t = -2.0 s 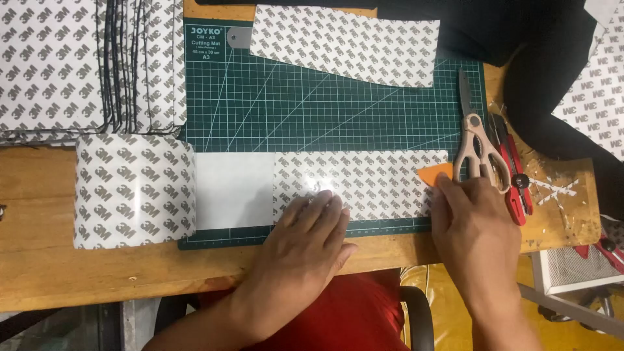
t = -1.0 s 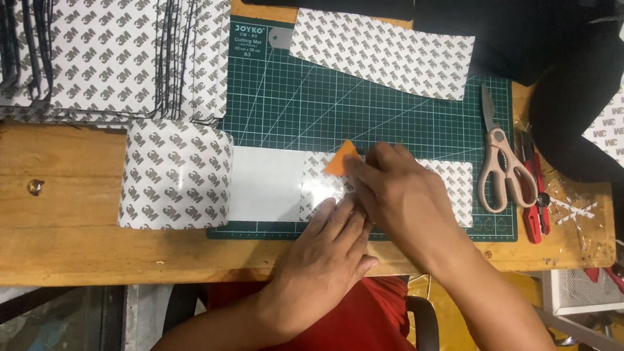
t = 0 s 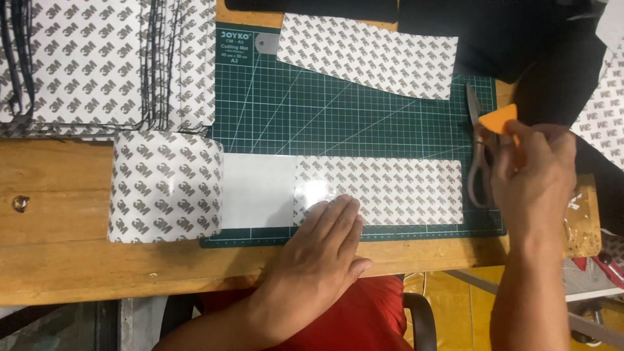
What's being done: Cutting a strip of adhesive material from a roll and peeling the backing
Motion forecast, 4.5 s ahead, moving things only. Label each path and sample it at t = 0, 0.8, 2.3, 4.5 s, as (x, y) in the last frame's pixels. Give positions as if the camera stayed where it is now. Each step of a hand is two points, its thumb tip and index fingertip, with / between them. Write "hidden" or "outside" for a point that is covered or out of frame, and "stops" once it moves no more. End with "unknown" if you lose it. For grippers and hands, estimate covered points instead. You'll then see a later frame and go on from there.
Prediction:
roll of 3M adhesive tape: (167, 187) (165, 186) (64, 189) (60, 190)
rectangular strip with 3M backing: (378, 191) (377, 193) (301, 200) (302, 198)
left hand: (368, 267)/(361, 217) (161, 237)/(89, 185) (10, 226)/outside (33, 215)/(17, 211)
right hand: (513, 145)/(511, 129) (447, 210)/(435, 194) (380, 216)/(378, 196) (391, 218)/(396, 181)

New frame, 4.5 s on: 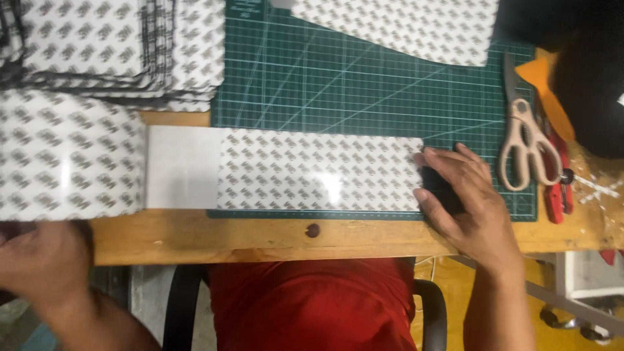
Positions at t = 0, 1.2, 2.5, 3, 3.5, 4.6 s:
roll of 3M adhesive tape: (68, 156) (80, 149) (73, 154) (71, 155) (101, 148) (225, 145)
rectangular strip with 3M backing: (321, 171) (324, 171) (320, 171) (320, 171) (345, 171) (421, 165)
left hand: (41, 180)/(25, 176) (18, 193)/outside (34, 193)/(26, 184) (28, 192)/outside (49, 192)/(18, 152) (180, 187)/(143, 124)
right hand: (415, 197)/(424, 156) (420, 196)/(425, 158) (422, 192)/(421, 160) (423, 193)/(419, 163) (443, 191)/(430, 175) (543, 169)/(558, 144)

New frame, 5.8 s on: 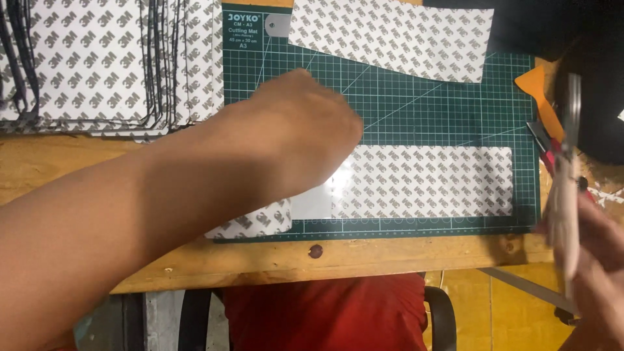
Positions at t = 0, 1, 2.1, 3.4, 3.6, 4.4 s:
beige-handled scissors: (565, 190) (404, 307) (334, 290) (316, 272) (317, 268) (310, 260)
left hand: (297, 129)/(303, 171) (283, 135)/(290, 157) (283, 128)/(293, 146) stops
right hand: (556, 236)/(551, 190) outside/(385, 294) (349, 336)/(330, 294) (336, 320)/(324, 270) (337, 315)/(324, 270) (336, 310)/(323, 275)

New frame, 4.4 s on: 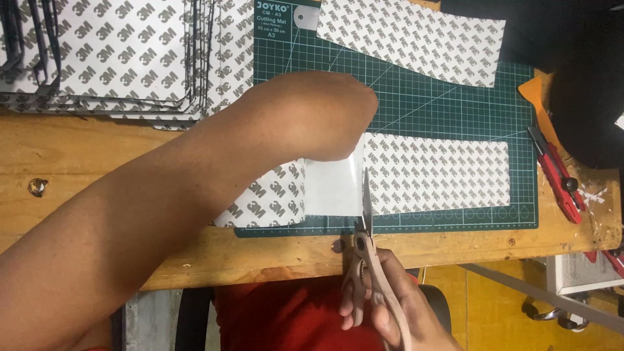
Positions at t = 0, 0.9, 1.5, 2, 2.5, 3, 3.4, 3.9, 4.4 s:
left hand: (308, 127)/(325, 139) (308, 126)/(324, 139) (306, 125)/(325, 137) (307, 126)/(327, 134) (309, 125)/(326, 137) (311, 123)/(326, 136) (319, 119)/(318, 146) (388, 123)/(349, 128) (372, 125)/(364, 139)
right hand: (378, 307)/(348, 273) (378, 306)/(344, 267) (382, 301)/(341, 253) (381, 296)/(344, 262) (379, 293)/(344, 253) (377, 292)/(346, 270) (374, 291)/(342, 257) stops

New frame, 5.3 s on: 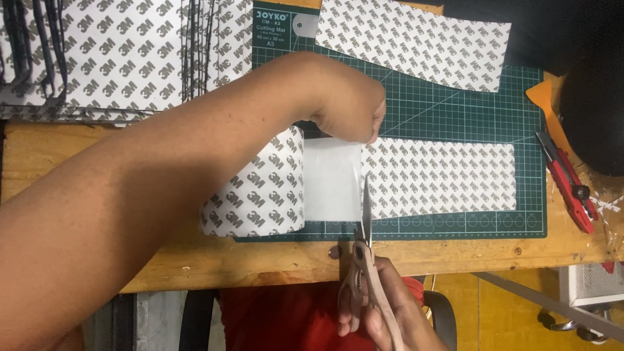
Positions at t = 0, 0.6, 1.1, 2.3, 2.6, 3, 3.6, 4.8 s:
beige-handled scissors: (365, 261) (370, 247) (370, 235) (369, 224) stops
left hand: (360, 132)/(366, 146) (363, 127)/(360, 143) (366, 129)/(356, 139) (370, 130)/(353, 130) (372, 130)/(354, 137) (370, 129)/(353, 134) (372, 130)/(356, 139) (370, 131)/(354, 133)
right hand: (371, 302)/(344, 258) (381, 284)/(351, 255) (373, 276)/(344, 246) (367, 260)/(346, 244) (368, 260)/(352, 250) stops

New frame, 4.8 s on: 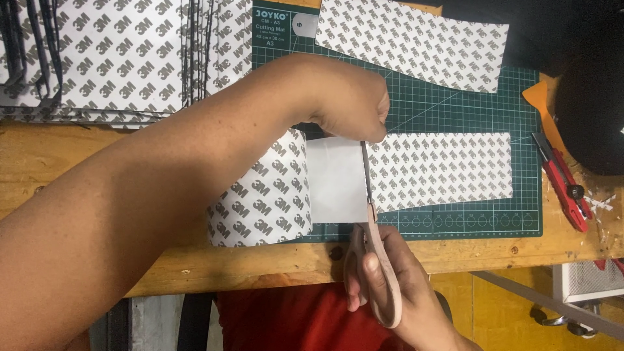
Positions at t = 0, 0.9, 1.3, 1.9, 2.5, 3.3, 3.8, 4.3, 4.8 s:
roll of 3M adhesive tape: (264, 195) (264, 195) (264, 195) (264, 195) (264, 195) (264, 195) (264, 195) (256, 188) (240, 187)
beige-handled scissors: (372, 221) (375, 219) (379, 217) (378, 223) (432, 265) (560, 208) (566, 196) (550, 192) (544, 189)
left hand: (371, 131)/(355, 133) (370, 129)/(360, 128) (379, 127)/(372, 142) (379, 132)/(377, 147) (376, 118)/(380, 142) (373, 96)/(379, 113) (359, 194)/(348, 75) (270, 211)/(187, 124) (248, 204)/(171, 133)
right hand: (366, 257)/(352, 251) (368, 255)/(359, 247) (371, 257)/(365, 245) (365, 274)/(372, 244) (426, 319)/(419, 272) (537, 242)/(570, 215) (560, 236)/(590, 198) (554, 229)/(576, 192) (551, 221)/(573, 197)

